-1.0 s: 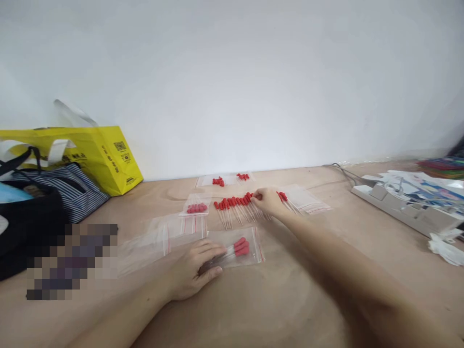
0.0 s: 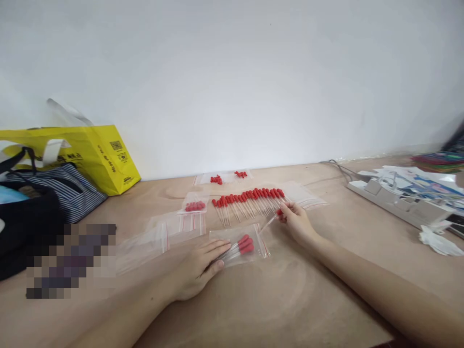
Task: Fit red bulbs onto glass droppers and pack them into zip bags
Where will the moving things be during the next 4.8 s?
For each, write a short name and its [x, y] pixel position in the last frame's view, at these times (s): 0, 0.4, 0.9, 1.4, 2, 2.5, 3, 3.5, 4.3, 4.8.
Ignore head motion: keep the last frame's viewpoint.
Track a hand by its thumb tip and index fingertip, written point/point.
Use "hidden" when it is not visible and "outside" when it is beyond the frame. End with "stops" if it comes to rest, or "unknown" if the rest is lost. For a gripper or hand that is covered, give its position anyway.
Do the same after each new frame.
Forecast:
glass dropper with red bulb: [272, 220] [255, 227] [244, 236] [242, 239] [237, 240] stops
right hand: [279, 203]/[283, 208] [264, 214]/[268, 216] [256, 231]/[252, 226] [262, 238]/[263, 235] [257, 241]/[248, 228] [256, 245]/[246, 232] [255, 246]/[249, 235] [261, 246]/[245, 231] [253, 199]/[260, 201] [267, 200]/[270, 196]

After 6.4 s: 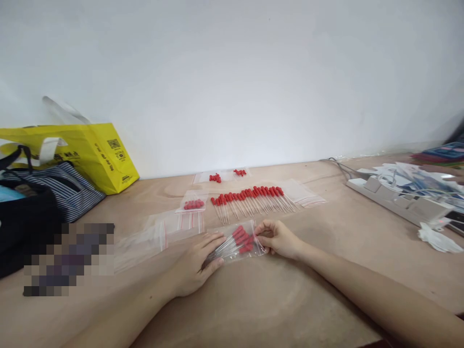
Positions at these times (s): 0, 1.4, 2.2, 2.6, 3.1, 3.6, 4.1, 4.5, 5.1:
clear zip bag: [236, 243] [229, 247] [208, 239] [206, 237] [206, 234] [206, 235] [204, 237] [208, 235] [198, 229]
left hand: [222, 259]/[228, 240] [211, 243]/[214, 233] [211, 254]/[215, 235] [205, 248]/[214, 237] [197, 249]/[203, 248] [199, 248]/[202, 252] [199, 248]/[200, 254] [199, 249]/[193, 258] [184, 226]/[186, 230]
right hand: [252, 240]/[257, 236] [254, 235]/[249, 234] [228, 243]/[212, 232] [223, 232]/[224, 233] [226, 229]/[227, 231] [220, 233]/[224, 236] [212, 239]/[219, 243] [226, 234]/[234, 235] [245, 242]/[239, 241]

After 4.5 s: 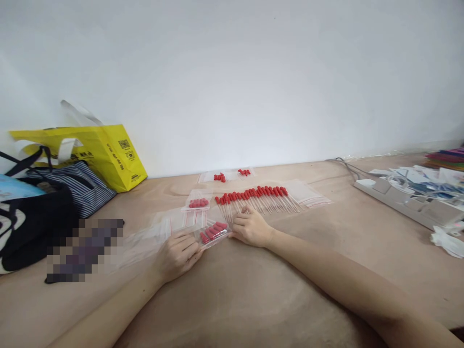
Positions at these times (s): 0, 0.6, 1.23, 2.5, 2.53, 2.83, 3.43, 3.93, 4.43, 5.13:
clear zip bag: [212, 233] [202, 227] [191, 198] stops
clear zip bag: hidden hidden hidden [223, 245] [223, 245] [221, 246] [224, 245] [222, 244] [225, 244] [235, 243]
glass dropper with red bulb: hidden hidden hidden hidden hidden hidden hidden [233, 201] [234, 201] [254, 227]
left hand: [203, 246]/[197, 254] [189, 224]/[191, 227] [186, 199]/[181, 198] [232, 263]/[232, 229] [231, 263]/[231, 229] [232, 263]/[232, 229] [220, 253]/[224, 229] [222, 254]/[225, 230] [223, 255]/[226, 232] [234, 253]/[233, 227]
right hand: [229, 233]/[237, 233] [248, 241]/[242, 239] [247, 240]/[244, 240] [246, 241]/[242, 241] [245, 243]/[241, 243] [243, 256]/[235, 252] [247, 268]/[234, 256] [223, 194]/[228, 194] [231, 186]/[234, 189] [266, 208]/[267, 215]

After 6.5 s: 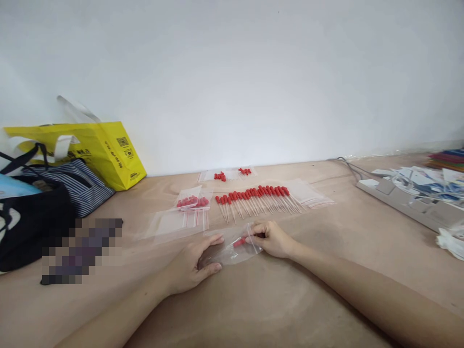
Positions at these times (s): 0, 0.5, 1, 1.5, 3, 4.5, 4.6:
glass dropper with red bulb: hidden hidden hidden [271, 209] [236, 241] stops
glass dropper with red bulb: hidden hidden hidden hidden hidden [271, 206] [278, 217]
right hand: [247, 239]/[243, 244] [233, 200]/[241, 201] unknown

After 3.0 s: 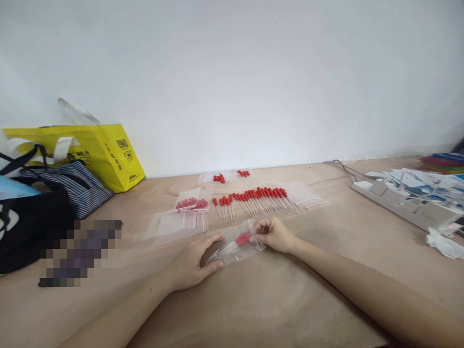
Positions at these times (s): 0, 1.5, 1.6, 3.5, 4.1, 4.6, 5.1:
glass dropper with red bulb: hidden [270, 207] [276, 217] [233, 240] stops
glass dropper with red bulb: hidden hidden hidden hidden [244, 197] [275, 219] [262, 230]
right hand: [249, 241]/[254, 241] [274, 188]/[274, 187] [284, 196]/[283, 197] [233, 207]/[235, 204] [239, 202]/[242, 193] [272, 212]/[278, 205] [265, 226]/[266, 222]

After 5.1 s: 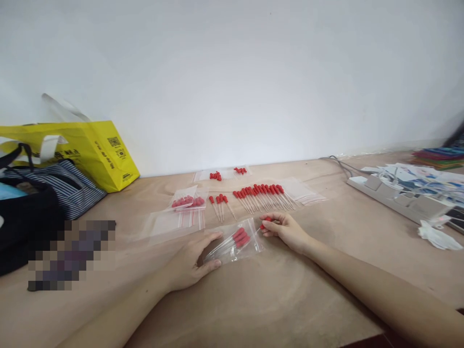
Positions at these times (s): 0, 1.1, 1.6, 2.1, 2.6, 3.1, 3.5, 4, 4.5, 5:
glass dropper with red bulb: [259, 227] [231, 240] hidden hidden hidden hidden hidden hidden hidden hidden
glass dropper with red bulb: [228, 206] [228, 206] [228, 206] [230, 201] [273, 215] [256, 232] [248, 244] [236, 249] [234, 247] [234, 253]
right hand: [261, 223]/[262, 220] [249, 242]/[248, 240] [247, 209]/[247, 208] [229, 200]/[230, 190] [272, 207]/[277, 198] [263, 226]/[264, 222] [258, 246]/[259, 241] [253, 245]/[255, 243] [254, 244]/[252, 242] [255, 258]/[250, 253]

